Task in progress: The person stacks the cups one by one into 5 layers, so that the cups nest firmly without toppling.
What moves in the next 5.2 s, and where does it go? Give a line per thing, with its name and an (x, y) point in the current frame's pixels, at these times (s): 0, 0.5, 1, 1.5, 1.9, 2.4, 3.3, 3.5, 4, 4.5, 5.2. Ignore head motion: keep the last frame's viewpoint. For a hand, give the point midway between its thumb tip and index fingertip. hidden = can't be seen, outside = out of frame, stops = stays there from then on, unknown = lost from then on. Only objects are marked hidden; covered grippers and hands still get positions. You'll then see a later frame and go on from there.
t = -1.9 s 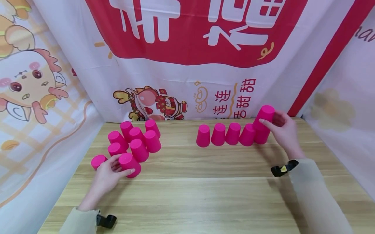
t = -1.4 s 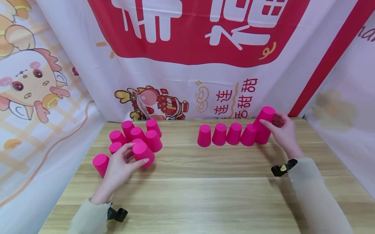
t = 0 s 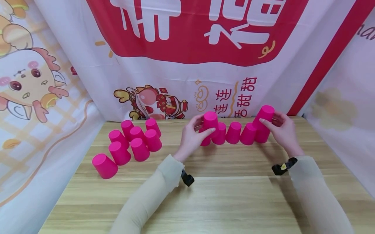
pink plastic cup: (210, 124) (214, 117) stops
left hand: (207, 120) (209, 114) (210, 114) (197, 116) (175, 124) (149, 136) (99, 147) (95, 151) (103, 156) stops
right hand: (264, 114) (263, 114) (266, 113) (272, 104) (255, 106) (228, 119) (185, 151) (175, 157) (159, 155) (152, 139) (149, 135)

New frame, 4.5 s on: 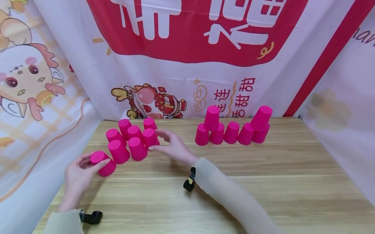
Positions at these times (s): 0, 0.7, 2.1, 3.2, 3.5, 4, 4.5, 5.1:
pink plastic cup: (151, 139) (150, 139) (154, 145) (178, 149) (192, 142) (218, 131) (242, 116) (247, 114)
pink plastic cup: (103, 164) (103, 163) (104, 163) (104, 163) (104, 163) (104, 164) (104, 164) (121, 158)
left hand: (100, 155) (100, 155) (100, 156) (100, 156) (100, 156) (100, 156) (100, 157) (117, 149)
right hand: (150, 138) (147, 134) (148, 139) (175, 145) (190, 138) (217, 124) (242, 108) (246, 107)

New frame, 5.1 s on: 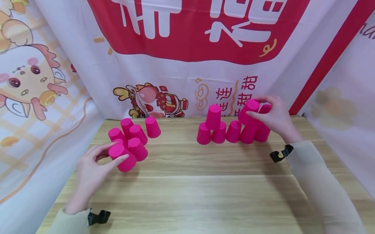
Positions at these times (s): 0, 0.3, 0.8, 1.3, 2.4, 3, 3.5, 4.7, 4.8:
pink plastic cup: (122, 157) (144, 144) (185, 113) (211, 92) (229, 114) stops
left hand: (119, 148) (140, 136) (179, 108) (205, 87) (228, 107) (230, 108) (216, 100) (131, 136) (125, 136)
right hand: (248, 105) (245, 108) (246, 108) (246, 108) (246, 109) (246, 109) (248, 98) (189, 137) (185, 138)

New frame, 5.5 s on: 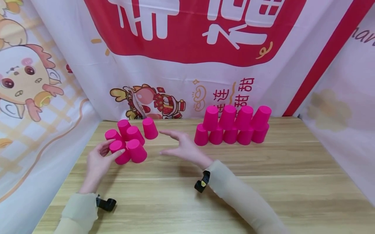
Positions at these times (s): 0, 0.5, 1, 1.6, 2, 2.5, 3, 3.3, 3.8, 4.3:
pink plastic cup: (137, 151) (137, 151) (137, 150) (140, 151) (148, 148) (160, 142) (172, 134) (178, 134) (194, 130) (214, 122)
right hand: (156, 141) (140, 148) (131, 146) (134, 144) (142, 138) (155, 135) (168, 127) (174, 128) (190, 124) (213, 115)

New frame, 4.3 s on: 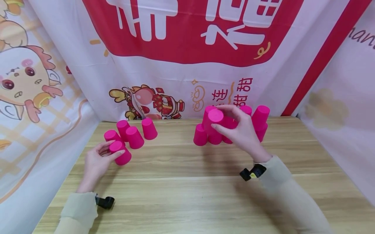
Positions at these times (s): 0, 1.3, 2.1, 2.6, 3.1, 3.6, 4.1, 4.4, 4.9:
pink plastic cup: (213, 122) (259, 98) stops
pink plastic cup: (120, 153) (120, 152) (128, 141) (169, 129) (191, 115) (208, 101) (219, 97) (221, 98) (221, 99)
left hand: (116, 145) (116, 145) (124, 134) (164, 121) (188, 107) (208, 93) (216, 87) (219, 88) (219, 89)
right hand: (212, 115) (261, 87) (262, 89) stops

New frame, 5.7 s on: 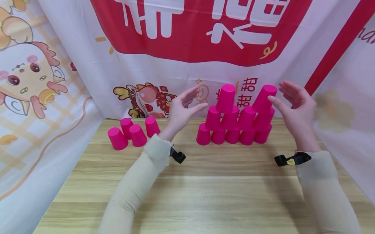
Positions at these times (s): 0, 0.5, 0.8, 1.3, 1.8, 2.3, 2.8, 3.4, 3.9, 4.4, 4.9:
left hand: (198, 95) (179, 110) (173, 123) (160, 131) (138, 125) (134, 125) stops
right hand: (274, 89) (244, 102) (226, 115) (202, 135) (185, 136) (173, 132) (166, 132) (150, 123) (144, 120) (145, 121) (148, 126)

